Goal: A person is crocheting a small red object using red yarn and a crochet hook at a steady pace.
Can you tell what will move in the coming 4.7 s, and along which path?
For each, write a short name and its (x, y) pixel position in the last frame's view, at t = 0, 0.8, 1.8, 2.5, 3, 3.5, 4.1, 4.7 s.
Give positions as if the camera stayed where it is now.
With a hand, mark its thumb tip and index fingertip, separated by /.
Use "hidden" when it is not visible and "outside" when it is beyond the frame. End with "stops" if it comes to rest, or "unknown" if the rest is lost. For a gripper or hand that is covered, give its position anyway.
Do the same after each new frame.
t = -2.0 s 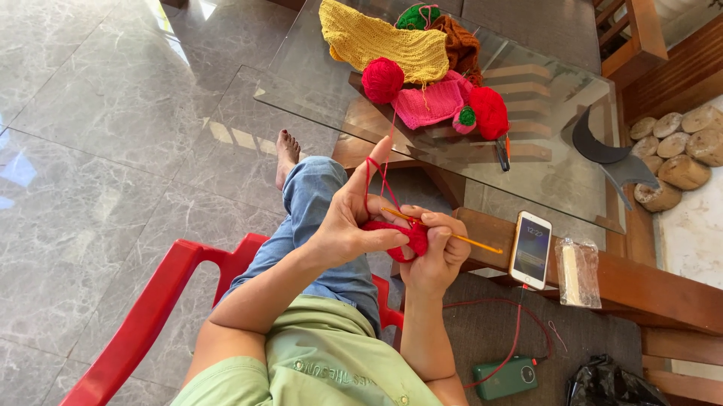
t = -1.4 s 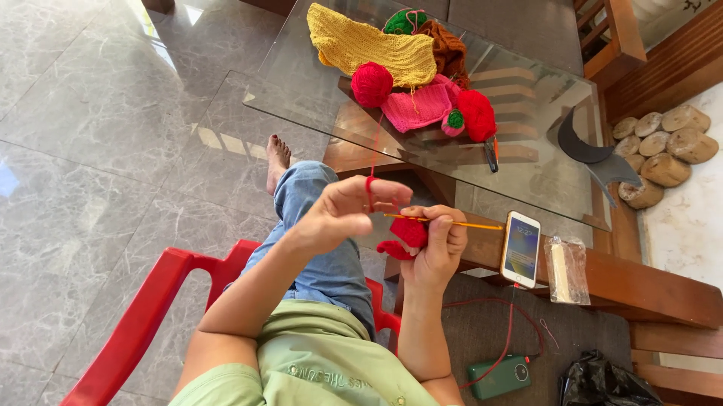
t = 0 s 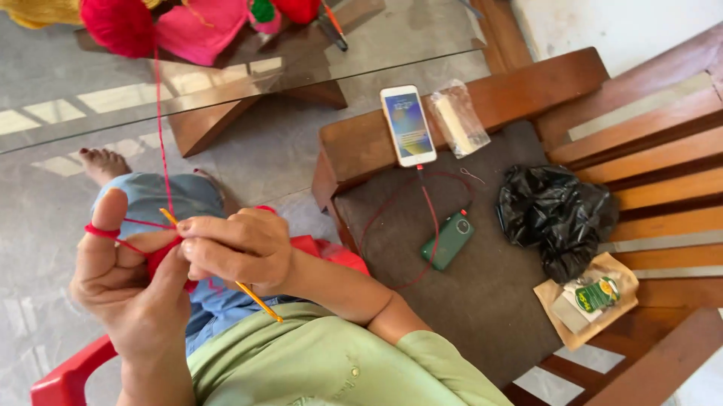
orange crochet hook: (223, 266) (288, 227) (282, 215) (250, 241) (261, 219) (286, 240) (288, 199) (264, 191)
small red crochet piece: (169, 262) (231, 251) (276, 259) (200, 247) (229, 247) (232, 254) (249, 235) (235, 237)
left hand: (186, 243)/(114, 195) (204, 257)/(177, 195) (112, 290)/(135, 277) (220, 236)/(110, 183) (206, 249)/(159, 160) (223, 255)/(160, 174) (245, 229)/(160, 158) (226, 238)/(140, 165)
right hand: (188, 259)/(190, 252) (280, 232)/(263, 225) (280, 208)/(265, 227) (220, 240)/(221, 222) (263, 220)/(238, 222) (281, 243)/(264, 240) (289, 194)/(279, 199) (276, 182)/(257, 187)

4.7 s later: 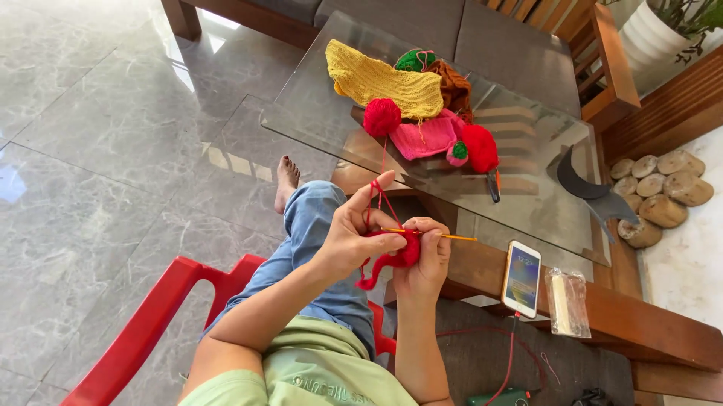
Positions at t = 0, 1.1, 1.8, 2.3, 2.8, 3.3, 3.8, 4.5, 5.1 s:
orange crochet hook: (429, 235) (453, 252) (441, 246) (438, 240) (437, 239) (440, 243) (444, 245) stops
small red crochet piece: (398, 250) (398, 268) (401, 252) (397, 250) (398, 255) (398, 255) (392, 263) (388, 271) (404, 255)
left hand: (404, 246)/(388, 175) (394, 259)/(407, 196) (416, 252)/(403, 183) (404, 254)/(401, 186) (400, 263)/(397, 181) (402, 263)/(400, 193) (393, 271)/(407, 200) (389, 273)/(413, 210) (412, 258)/(397, 187)
right hand: (443, 234)/(424, 229) (462, 255)/(444, 250) (446, 248)/(430, 237) (445, 239)/(427, 231) (448, 239)/(431, 233) (449, 243)/(431, 236) (455, 247)/(438, 243) (450, 249)/(434, 246) (449, 251)/(434, 242)

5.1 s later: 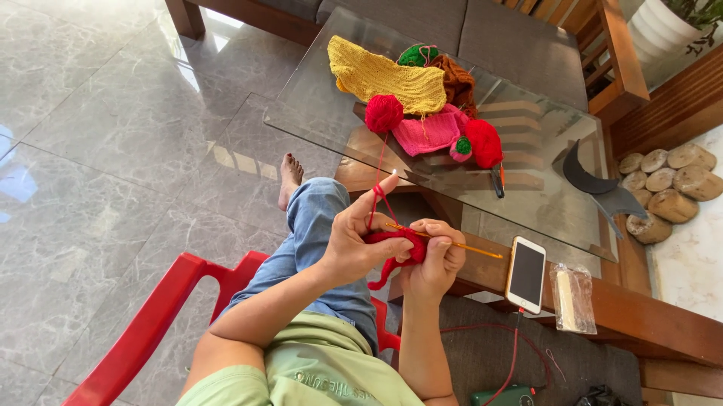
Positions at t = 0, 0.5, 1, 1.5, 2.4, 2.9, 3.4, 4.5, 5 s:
orange crochet hook: (444, 240) (453, 240) (452, 236) (452, 240) (443, 242) (442, 239) (435, 241) (429, 236) (453, 242)
small red crochet piece: (403, 246) (403, 247) (399, 254) (393, 261) (404, 247) (405, 247) (400, 249) stops
left hand: (411, 249)/(395, 178) (403, 248)/(399, 182) (398, 259)/(408, 192) (390, 262)/(413, 205) (413, 253)/(401, 187) (416, 251)/(403, 182) (413, 254)/(399, 182) (410, 244)/(397, 181) (401, 252)/(399, 187)

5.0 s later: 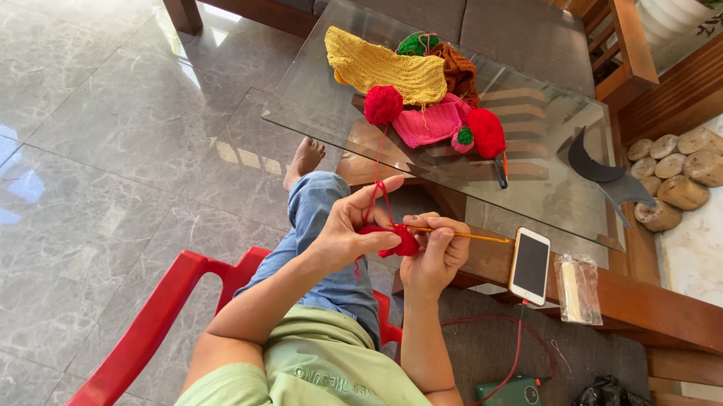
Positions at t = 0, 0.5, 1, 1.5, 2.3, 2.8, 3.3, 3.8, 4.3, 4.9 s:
orange crochet hook: (452, 233) (456, 237) (441, 226) (444, 224) (449, 227) (448, 226) (442, 243) (427, 244) (423, 240) (446, 230)
small red crochet piece: (395, 240) (375, 249) (387, 233) (404, 239) (403, 242) (394, 238) stops
left hand: (398, 245)/(396, 179) (385, 245)/(404, 189) (402, 231)/(400, 200) (383, 236)/(389, 205) (411, 246)/(413, 190) (388, 239)/(388, 229) (385, 233)/(389, 223) (400, 237)/(391, 176) (394, 231)/(390, 178) (385, 227)/(392, 204)
right hand: (451, 231)/(435, 226) (460, 237)/(442, 232) (447, 228)/(428, 223) (456, 223)/(439, 222) (460, 228)/(445, 222) (456, 225)/(439, 224) (428, 234)/(418, 233) (423, 241)/(416, 230) (425, 239)/(414, 227) (454, 232)/(437, 230)

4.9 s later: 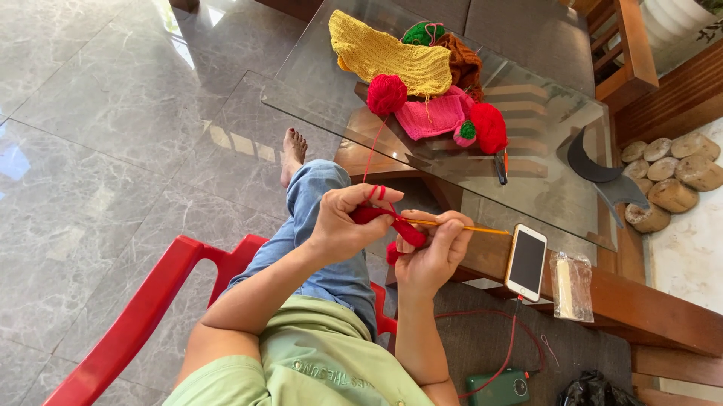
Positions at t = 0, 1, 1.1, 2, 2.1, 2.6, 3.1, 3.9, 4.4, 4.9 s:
orange crochet hook: (452, 226) (447, 224) (437, 224) (430, 225) (429, 228) (438, 225) (457, 240) (420, 226) (430, 229) (449, 241)
small red crochet piece: (399, 229) (409, 241) (401, 237) (394, 231) (400, 227) (400, 230) (391, 234) (387, 225) (393, 225) (386, 227)
left hand: (391, 220)/(399, 197) (353, 194)/(382, 196) (371, 242)/(393, 150) (404, 237)/(379, 145) (407, 231)/(375, 142) (401, 232)/(385, 151) (393, 230)/(397, 166) (401, 222)/(392, 161) (401, 226)/(397, 161) (391, 223)/(392, 163)
right hand: (461, 228)/(443, 225) (457, 220)/(438, 223) (444, 221)/(427, 223) (430, 227)/(418, 217) (424, 221)/(417, 211) (443, 224)/(426, 218) (455, 239)/(442, 233) (405, 216)/(404, 210) (423, 224)/(419, 214) (438, 234)/(432, 223)

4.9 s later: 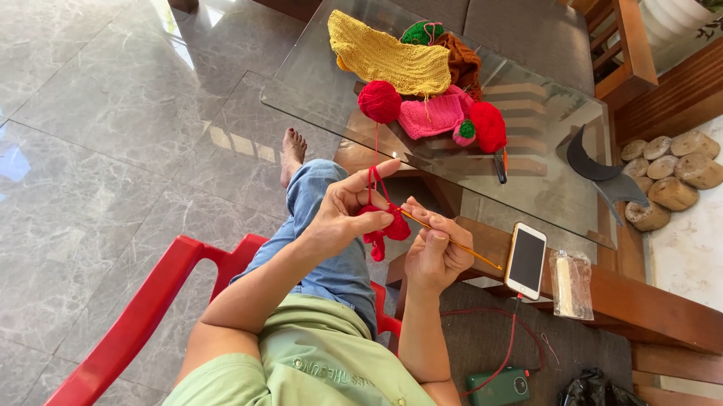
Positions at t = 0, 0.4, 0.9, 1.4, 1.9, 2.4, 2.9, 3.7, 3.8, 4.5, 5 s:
orange crochet hook: (450, 239) (445, 236) (437, 216) (379, 197) (315, 126) (290, 123) (275, 131) (266, 148) (265, 147) (282, 153) (284, 159)
small red crochet piece: (386, 226) (362, 237) (400, 227) (353, 212) (333, 153) (285, 142) (276, 154) (273, 169) (269, 168) (274, 174) (278, 176)
round red yarn ball: (380, 101) (380, 101) (380, 101) (380, 101) (380, 101) (384, 59) (388, 11) (385, 21) (378, 8) (399, 53) (381, 32)
left hand: (392, 222)/(392, 162) (366, 219)/(394, 181) (405, 233)/(409, 177) (347, 200)/(338, 213) (294, 136)/(288, 150) (275, 135)/(279, 147) (265, 142)/(266, 152) (259, 158)/(267, 163) (256, 157)/(264, 161) (266, 163)/(269, 174) (268, 168)/(273, 175)
right hand: (438, 233)/(432, 221) (449, 235)/(437, 226) (438, 211)/(426, 210) (358, 195)/(347, 202) (375, 168)/(376, 168) (382, 95)/(409, 54) (396, 38)/(402, 49) outside outside (391, 61)/(411, 48) (430, 11)/(432, 17)

